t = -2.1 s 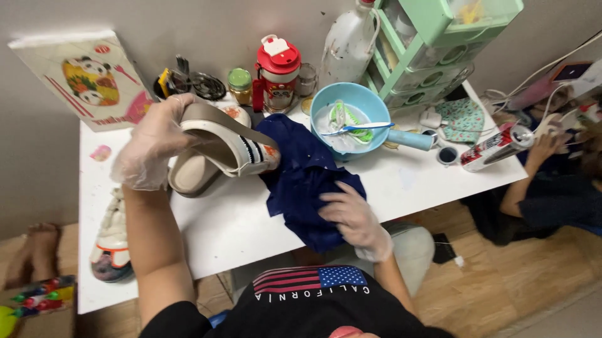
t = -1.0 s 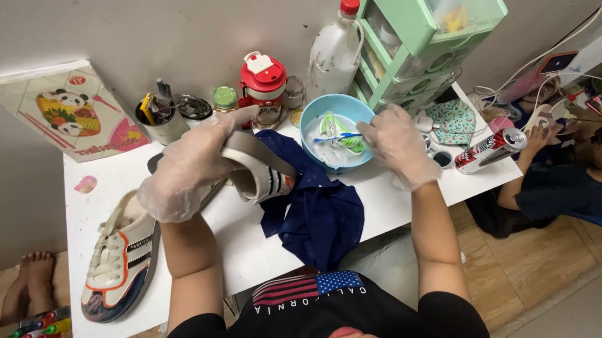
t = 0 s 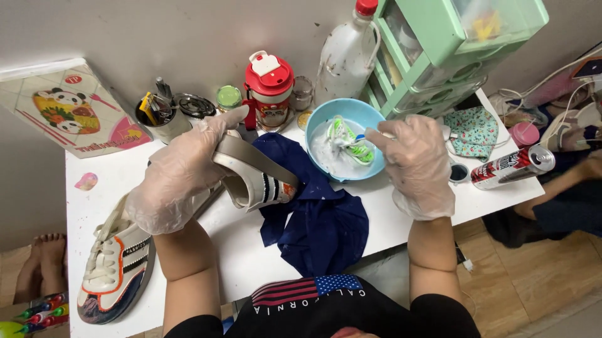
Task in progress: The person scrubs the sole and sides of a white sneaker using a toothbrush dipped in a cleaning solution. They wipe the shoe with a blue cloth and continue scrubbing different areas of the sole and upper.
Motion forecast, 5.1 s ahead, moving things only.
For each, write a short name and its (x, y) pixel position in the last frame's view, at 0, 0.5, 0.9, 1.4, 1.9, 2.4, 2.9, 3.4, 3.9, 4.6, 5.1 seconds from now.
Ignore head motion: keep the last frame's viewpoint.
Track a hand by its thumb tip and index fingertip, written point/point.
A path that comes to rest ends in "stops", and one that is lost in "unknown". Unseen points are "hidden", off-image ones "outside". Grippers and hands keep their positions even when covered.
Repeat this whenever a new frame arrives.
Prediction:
white sneaker with dark stripes and brown sole: (254, 175) (259, 170) (265, 166) (266, 164) (269, 165) (269, 164) (268, 163) (270, 165) (265, 171) (262, 190) (256, 225)
blue and white toothbrush: (362, 137) (390, 115) (365, 106) (347, 121) (358, 136) (385, 119) (363, 113) (344, 107) (422, 126) (392, 168) (384, 185)
left hand: (231, 175)/(244, 111) (230, 174)/(249, 106) (217, 166)/(252, 107) (227, 163)/(253, 106) (231, 181)/(252, 109) (231, 174)/(254, 106) (227, 167)/(253, 105) (235, 162)/(259, 105) (248, 177)/(261, 104) (244, 184)/(263, 127) (256, 220)/(265, 197)
right hand: (387, 153)/(367, 133) (397, 125)/(398, 115) (370, 117)/(361, 109) (345, 131)/(346, 125) (351, 146)/(361, 145) (377, 128)/(375, 136) (353, 102)/(369, 120) (342, 88)/(342, 100) (458, 122)/(459, 125) (411, 187)/(414, 189) (396, 206)/(391, 202)

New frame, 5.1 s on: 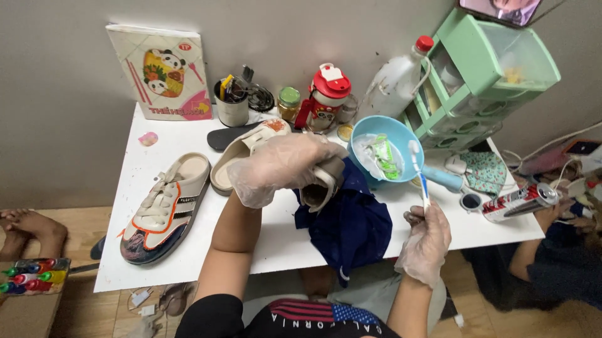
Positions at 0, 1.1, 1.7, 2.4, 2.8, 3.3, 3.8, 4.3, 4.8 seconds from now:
white sneaker with dark stripes and brown sole: (321, 182) (314, 172) (318, 167) (320, 176) (329, 172) (311, 195) (316, 198) (324, 200) (320, 195)
blue and white toothbrush: (422, 181) (392, 180) (395, 181) (349, 195) (342, 197) (327, 216) (331, 211) (345, 208) (328, 212)
left hand: (321, 178)/(335, 158) (318, 167)/(348, 138) (317, 165)/(347, 137) (299, 163)/(337, 152) (320, 171)/(332, 156) (304, 212)/(285, 189) (296, 213)/(287, 198) (299, 209)/(295, 200) (295, 206)/(290, 193)
right hand: (428, 205)/(423, 202) (404, 198)/(398, 203) (391, 209)/(393, 194) (349, 233)/(350, 205) (350, 230)/(345, 214) (329, 240)/(331, 221) (334, 233)/(337, 217) (345, 233)/(347, 216) (333, 237)/(336, 220)

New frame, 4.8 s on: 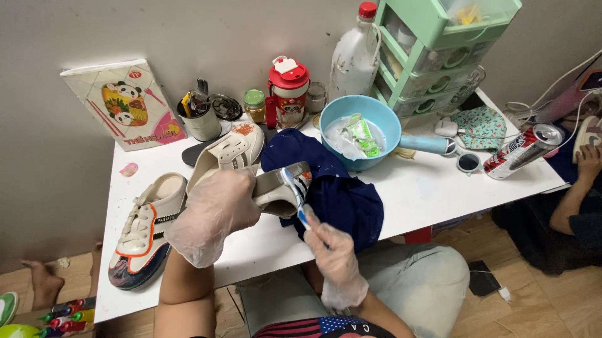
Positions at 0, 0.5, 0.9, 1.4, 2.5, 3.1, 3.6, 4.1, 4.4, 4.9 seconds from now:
blue and white toothbrush: (299, 207) (307, 205) (320, 193) (320, 197) (306, 206) (285, 218) (287, 220) (301, 214) (297, 225) (307, 218)
right hand: (309, 230)/(308, 213) (316, 225)/(317, 211) (319, 219)/(319, 209) (321, 221)/(324, 205) (314, 222)/(312, 211) (295, 242)/(292, 223) (294, 243)/(292, 222) (303, 241)/(304, 224) (304, 251)/(304, 230) (309, 245)/(309, 228)

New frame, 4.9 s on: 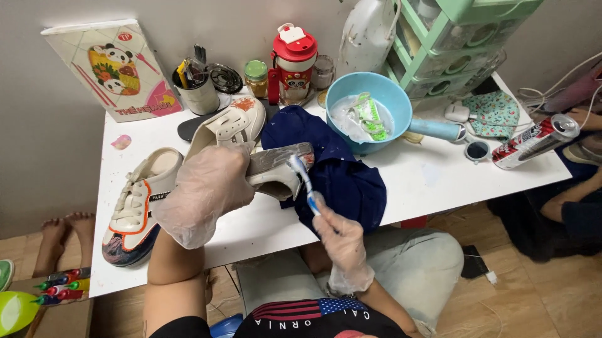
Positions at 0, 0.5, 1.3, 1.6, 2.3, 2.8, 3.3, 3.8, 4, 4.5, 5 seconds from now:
white sneaker with dark stripes and brown sole: (276, 171) (276, 168) (267, 160) (266, 159) (263, 155) (265, 157) (266, 155) (265, 156) (267, 159) (269, 157) (270, 162)
blue and white toothbrush: (309, 192) (322, 182) (318, 179) (311, 182) (318, 171) (317, 170) (315, 171) (310, 177) (309, 180) (317, 170) (293, 180)
left hand: (248, 180)/(240, 172) (245, 181)/(237, 172) (247, 173)/(235, 144) (244, 172)/(232, 144) (238, 168)/(226, 145) (244, 170)/(230, 147) (244, 169)/(234, 142) (245, 167)/(236, 137) (247, 168)/(235, 137) (247, 172)/(238, 136) (245, 174)/(237, 154)
right hand: (310, 221)/(311, 203) (320, 211)/(320, 197) (318, 204)/(318, 189) (316, 208)/(316, 191) (316, 195)/(317, 178) (316, 196)/(315, 181) (315, 199)/(316, 183) (311, 200)/(312, 183) (314, 201)/(316, 181) (315, 197)/(316, 181) (298, 208)/(296, 187)

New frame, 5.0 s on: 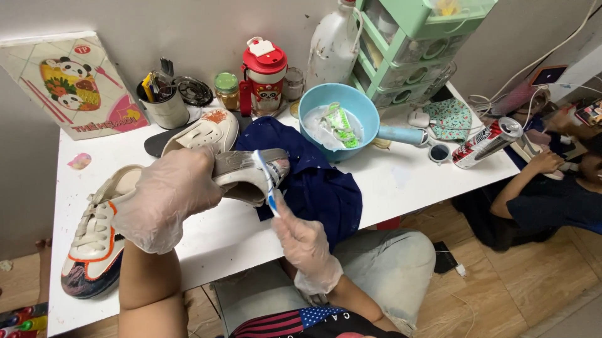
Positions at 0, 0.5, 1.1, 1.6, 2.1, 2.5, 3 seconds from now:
blue and white toothbrush: (271, 192) (297, 189) (298, 188) (294, 192) (292, 183) (291, 190) (276, 196)
left hand: (221, 189)/(212, 169) (215, 190)/(211, 177) (220, 192)/(217, 180) (215, 194)/(212, 180) (219, 196)/(213, 183) (228, 194)/(219, 172) (224, 191)/(220, 174)
right hand: (277, 220)/(274, 199) (301, 211)/(301, 194) (302, 211)/(300, 194) (297, 217)/(294, 198) (295, 212)/(294, 195) (296, 217)/(293, 199) (287, 221)/(285, 202)

